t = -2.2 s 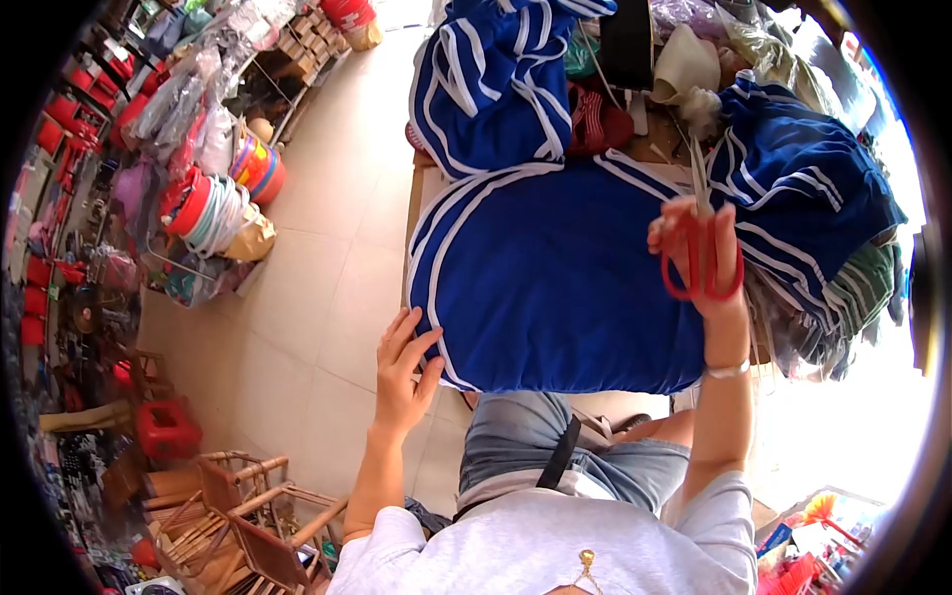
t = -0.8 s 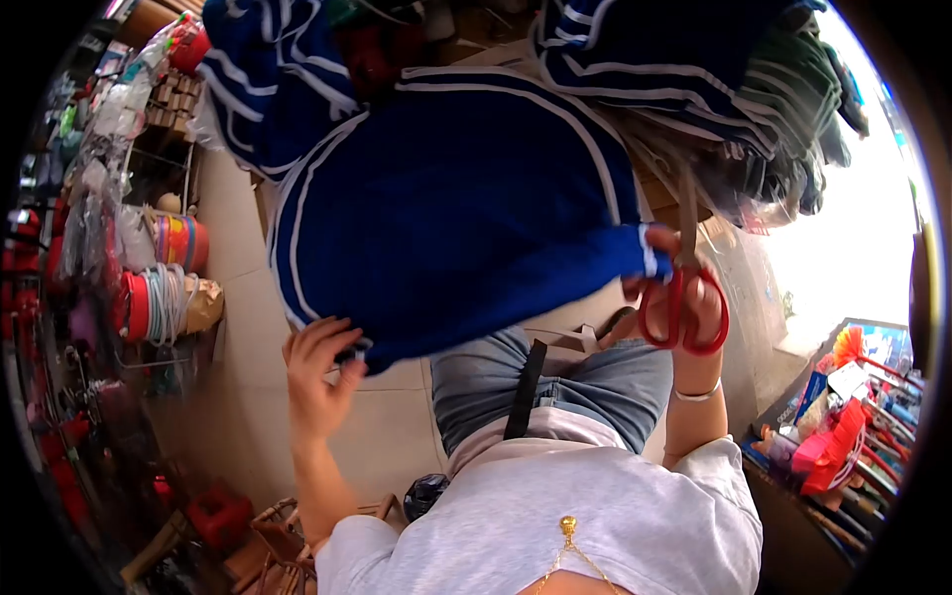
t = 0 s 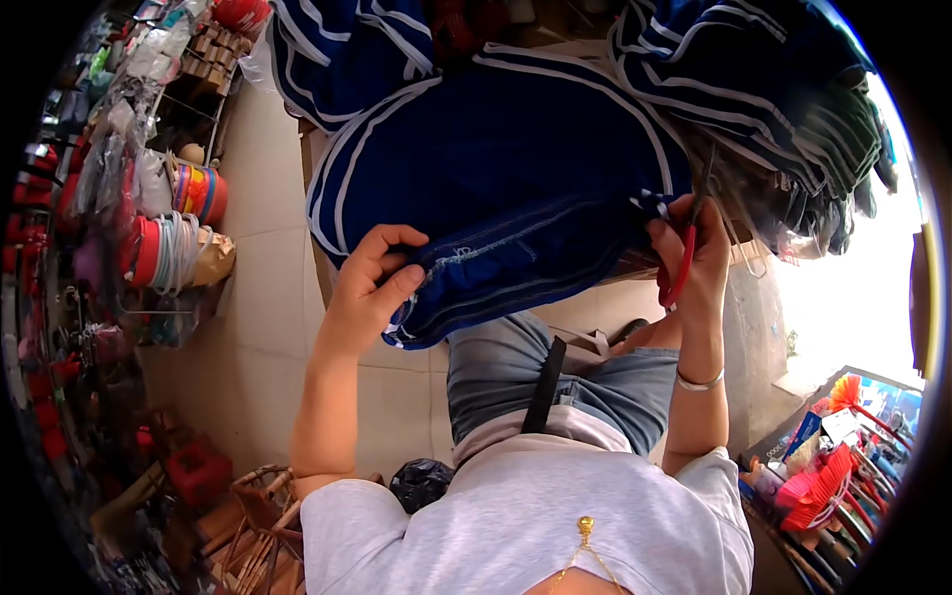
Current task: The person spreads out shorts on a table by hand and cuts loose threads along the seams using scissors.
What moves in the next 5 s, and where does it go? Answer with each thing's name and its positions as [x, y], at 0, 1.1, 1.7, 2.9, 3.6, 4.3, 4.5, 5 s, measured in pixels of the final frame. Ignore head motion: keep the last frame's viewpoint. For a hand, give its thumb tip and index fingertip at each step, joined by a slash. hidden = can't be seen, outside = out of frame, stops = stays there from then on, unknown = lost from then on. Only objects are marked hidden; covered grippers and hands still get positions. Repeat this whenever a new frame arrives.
blue shorts with white stripes: [491, 193] [482, 183] [523, 195] [510, 176] [528, 180] [534, 175] stops
red-handled scissors: [692, 238] [608, 142] [724, 217] [726, 313] [653, 334] [600, 330] [594, 324] [545, 310]
left hand: [420, 266]/[421, 240] [422, 335]/[446, 306] [345, 291]/[337, 279] [423, 255]/[435, 247] [501, 217]/[499, 217] [495, 217]/[506, 197] [494, 213]/[498, 203] [480, 210]/[476, 210]
right hand: [653, 219]/[668, 204] [598, 152]/[626, 125] [705, 216]/[699, 190] [707, 307]/[725, 268] [623, 362]/[623, 305] [581, 361]/[555, 317] [585, 359]/[549, 314] [557, 292]/[494, 315]

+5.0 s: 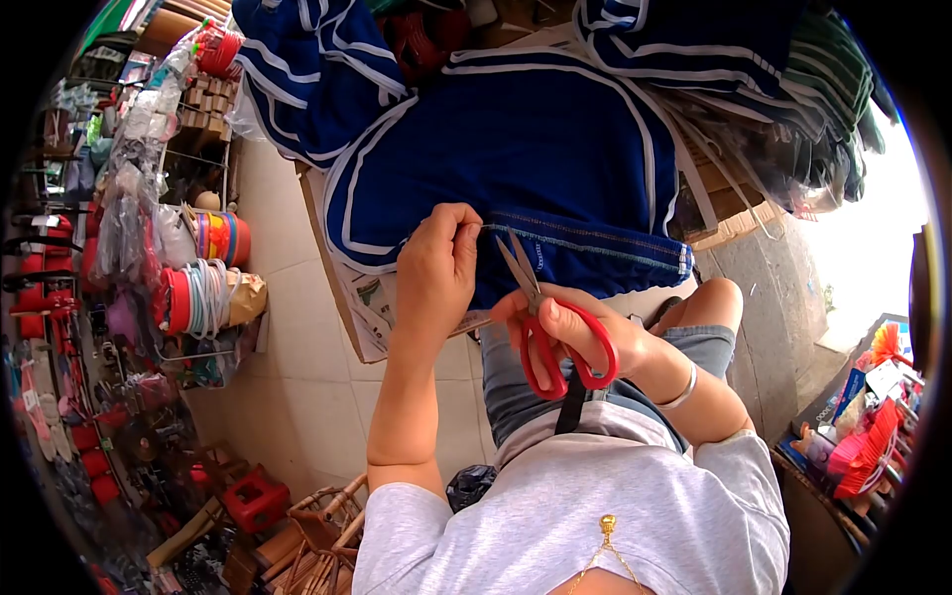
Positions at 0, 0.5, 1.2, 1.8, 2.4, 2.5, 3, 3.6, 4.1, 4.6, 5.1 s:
red-handled scissors: [544, 315] [524, 296] [542, 293] [572, 317] [559, 302] [567, 297] [567, 305] [564, 313] [521, 301] [517, 300] [512, 297]
left hand: [471, 223]/[468, 224] [474, 221]/[469, 221] [471, 224]/[468, 224] [484, 225]/[488, 204] [467, 219]/[459, 212] [457, 221]/[443, 214] [480, 226]/[477, 216] [471, 225]/[472, 217] [465, 220]/[462, 221] stops
right hand: [547, 297]/[499, 325] [514, 263]/[480, 304] [544, 258]/[505, 301] [603, 293]/[536, 337] [578, 261]/[524, 319] [581, 256]/[530, 314] [579, 270]/[534, 324] [572, 284]/[530, 333] [513, 270]/[488, 325] [509, 269]/[490, 329] [507, 260]/[483, 314]

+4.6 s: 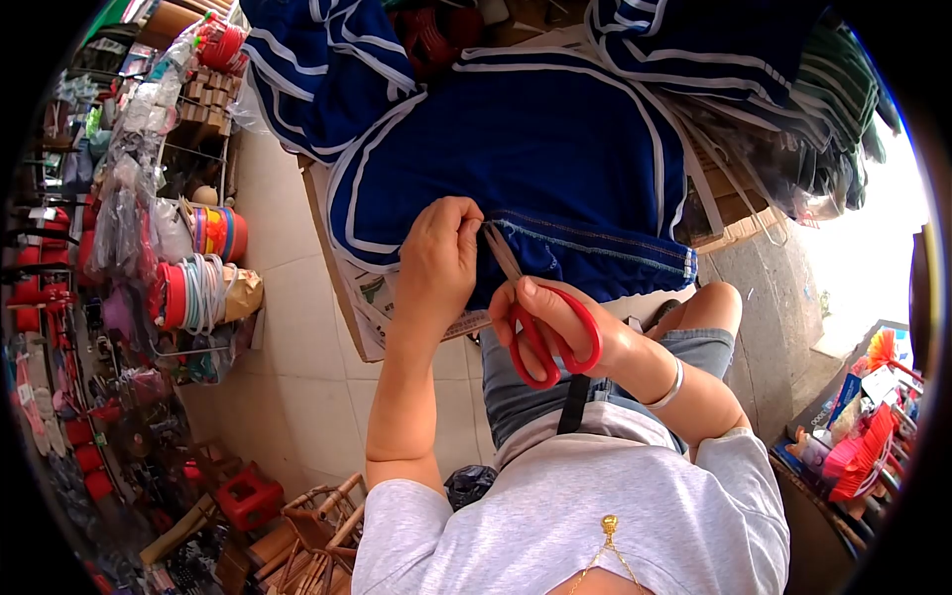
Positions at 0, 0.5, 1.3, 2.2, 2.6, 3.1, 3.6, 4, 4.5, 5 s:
red-handled scissors: [530, 300] [524, 297] [613, 330] [622, 330] [627, 330] [626, 330] [619, 332] [596, 337] [610, 378] [603, 370]
left hand: [473, 220]/[471, 218] [472, 221]/[471, 220] [508, 229]/[503, 213] [494, 226]/[489, 222] [488, 234]/[484, 222] [482, 228]/[478, 227] [547, 245]/[543, 252] [748, 372]/[803, 342] [490, 226]/[495, 197] [492, 232]/[497, 217]
right hand: [523, 269]/[501, 329] [520, 259]/[493, 314] [633, 317]/[585, 353] unknown

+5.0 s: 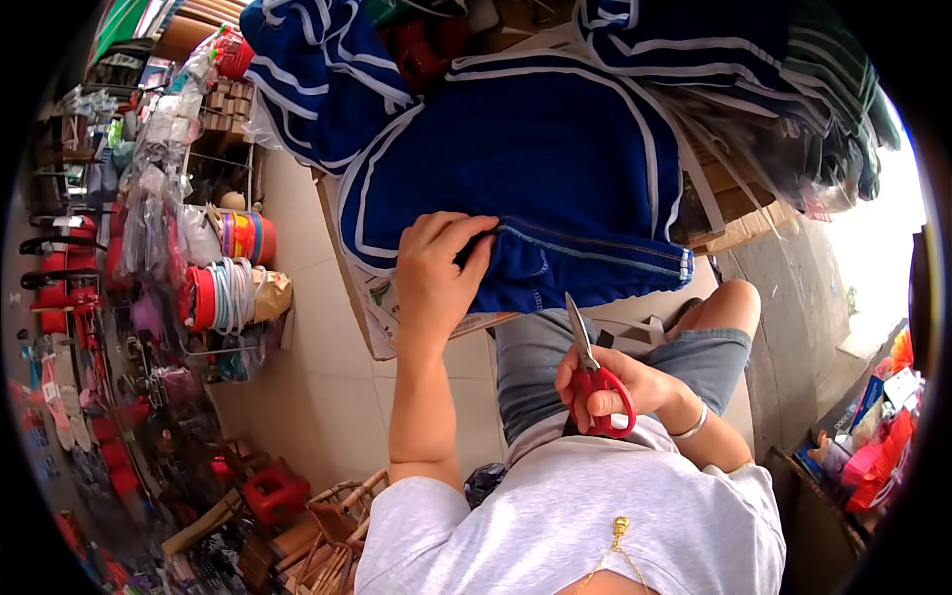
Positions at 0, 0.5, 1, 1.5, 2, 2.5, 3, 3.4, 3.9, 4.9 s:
blue shorts with white stripes: [518, 184] [513, 183] [507, 188] [507, 188] [491, 196] [493, 198] [494, 197] [499, 194] [505, 193] [520, 192]
red-handled scissors: [592, 372] [590, 367] [557, 347] [573, 383] [549, 407] [542, 405] [462, 370] [432, 336] [417, 326] [526, 448]
left hand: [484, 237]/[488, 223] [458, 229]/[459, 229] [693, 376]/[705, 358] [396, 243]/[391, 221] [424, 286]/[404, 243] [412, 266]/[406, 257] [390, 274]/[388, 272] [384, 278]/[383, 277] [385, 290]/[385, 286] [626, 329]/[620, 328]
right hand: [597, 411]/[563, 388] [610, 415]/[559, 384] [568, 419]/[553, 388] [559, 432]/[551, 392] [541, 454]/[516, 385] [529, 451]/[511, 400] [462, 378]/[443, 386] [415, 327]/[423, 362] [396, 321]/[423, 356] [542, 498]/[503, 462]

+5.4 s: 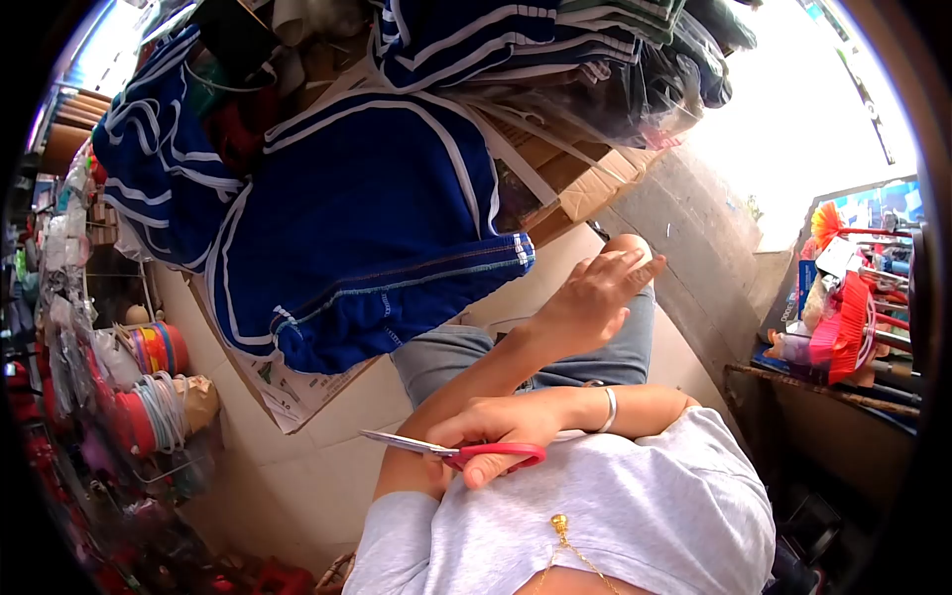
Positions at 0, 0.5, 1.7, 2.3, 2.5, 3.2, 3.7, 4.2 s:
blue shorts with white stripes: [364, 235] [364, 235] [356, 239] [361, 238] [363, 235] [363, 235] [339, 221] [316, 228]
red-handled scissors: [454, 452] [461, 395] [360, 417] [320, 405] [328, 407] [447, 462] [498, 423] [517, 394]
left hand: [631, 308]/[655, 276] [393, 421]/[393, 397] [288, 383]/[282, 385] [289, 391]/[281, 394] [290, 396]/[282, 399] [590, 324]/[617, 283] [458, 252]/[464, 229] [333, 188]/[342, 177]
right hand: [471, 491]/[443, 481] [472, 438]/[441, 412] [352, 449]/[364, 428] [307, 428]/[324, 419] [323, 442]/[332, 421] [474, 509]/[429, 483] [525, 464]/[471, 448] [530, 430]/[486, 414]

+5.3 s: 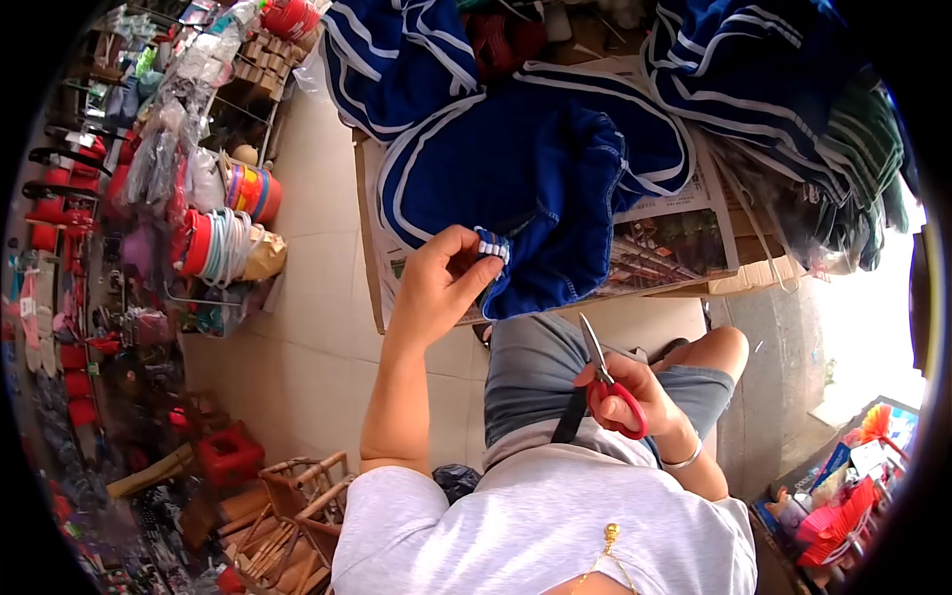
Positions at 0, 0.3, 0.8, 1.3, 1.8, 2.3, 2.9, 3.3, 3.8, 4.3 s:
red-handled scissors: [605, 379] [599, 380] [616, 368] [626, 297] [508, 370] [511, 355] [513, 342] [514, 344] [645, 332] [634, 145]
left hand: [491, 260]/[483, 246] [469, 248]/[479, 207] [413, 292]/[416, 258] [406, 306]/[406, 282] [442, 299]/[438, 287] [455, 298]/[455, 281] [458, 299]/[456, 279] [460, 295]/[454, 284] [416, 303]/[416, 274] [434, 326]/[417, 290]
right hand: [606, 412]/[578, 386] [600, 410]/[573, 384] [626, 395]/[587, 368] [610, 324]/[594, 273] [536, 406]/[474, 376] [539, 371]/[481, 369] [541, 351]/[484, 361] [540, 348]/[488, 364] [685, 345]/[608, 318] [613, 149]/[626, 133]

